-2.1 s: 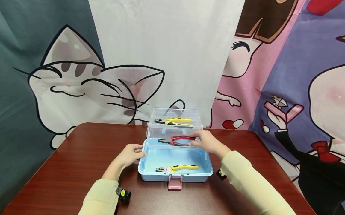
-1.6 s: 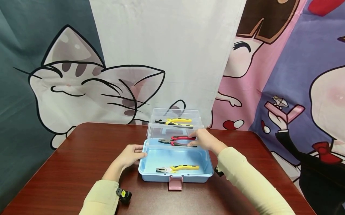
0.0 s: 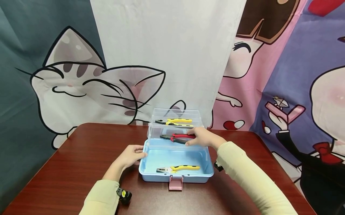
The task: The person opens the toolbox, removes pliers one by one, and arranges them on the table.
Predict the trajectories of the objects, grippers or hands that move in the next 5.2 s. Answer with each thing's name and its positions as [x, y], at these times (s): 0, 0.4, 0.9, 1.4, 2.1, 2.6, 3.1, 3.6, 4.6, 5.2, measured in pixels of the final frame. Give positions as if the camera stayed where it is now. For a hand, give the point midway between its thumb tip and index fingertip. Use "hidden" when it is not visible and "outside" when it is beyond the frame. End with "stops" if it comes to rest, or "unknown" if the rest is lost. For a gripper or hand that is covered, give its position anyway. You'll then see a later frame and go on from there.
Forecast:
red and black pliers: [177, 139] [178, 140] [177, 140] [177, 141] [181, 140] [181, 141] [181, 140] [181, 140] [189, 139] [196, 140]
right hand: [185, 140] [185, 143] [183, 145] [184, 144] [188, 144] [187, 145] [187, 144] [188, 144] [196, 143] [202, 145]

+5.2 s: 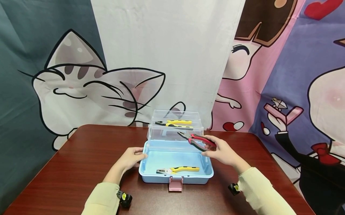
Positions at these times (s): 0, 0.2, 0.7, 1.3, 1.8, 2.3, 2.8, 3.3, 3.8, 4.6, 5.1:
red and black pliers: [195, 141] [198, 142] [203, 143] [210, 145] [214, 146] [216, 147] [219, 148] [221, 149] [220, 150] [220, 153] [219, 154]
right hand: [202, 146] [204, 147] [208, 150] [214, 153] [219, 154] [220, 155] [223, 155] [225, 156] [224, 159] stops

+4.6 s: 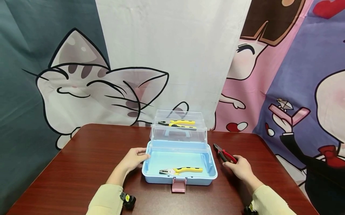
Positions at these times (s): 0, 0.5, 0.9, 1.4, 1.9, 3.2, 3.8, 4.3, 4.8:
red and black pliers: [224, 154] [223, 154] [222, 155] [221, 156] [221, 158] [223, 163] stops
right hand: [229, 161] [229, 162] [228, 166] [227, 168] [227, 168] [220, 144] [214, 136] [208, 131] [201, 126]

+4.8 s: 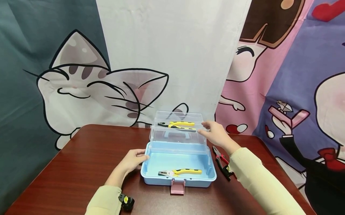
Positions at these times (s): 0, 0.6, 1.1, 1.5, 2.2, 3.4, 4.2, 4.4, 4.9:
right hand: [200, 128] [191, 128] [188, 128] [187, 128] [184, 127] [184, 125] [185, 128] [185, 127] [188, 129]

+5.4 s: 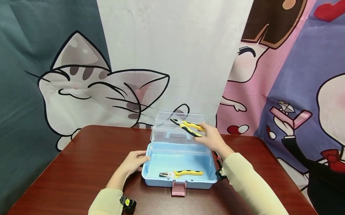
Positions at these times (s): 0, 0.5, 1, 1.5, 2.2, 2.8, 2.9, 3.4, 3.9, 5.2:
yellow and black pliers: [187, 127] [195, 131] [202, 139] [211, 146] [222, 143] [226, 143] [227, 142] [230, 143] [233, 143] [237, 147]
right hand: [194, 132] [202, 138] [210, 147] [218, 153] [229, 152] [233, 152] [233, 152] [236, 152] [239, 153] [244, 157]

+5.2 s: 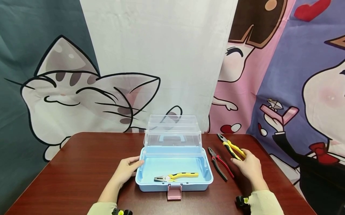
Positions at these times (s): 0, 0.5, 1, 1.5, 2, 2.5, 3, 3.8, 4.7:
yellow and black pliers: [230, 146] [231, 149] [232, 151] [230, 153] [229, 154] stops
right hand: [237, 156] [239, 158] [240, 160] [238, 161] [237, 161] [236, 166] [235, 166] [235, 166] [234, 161]

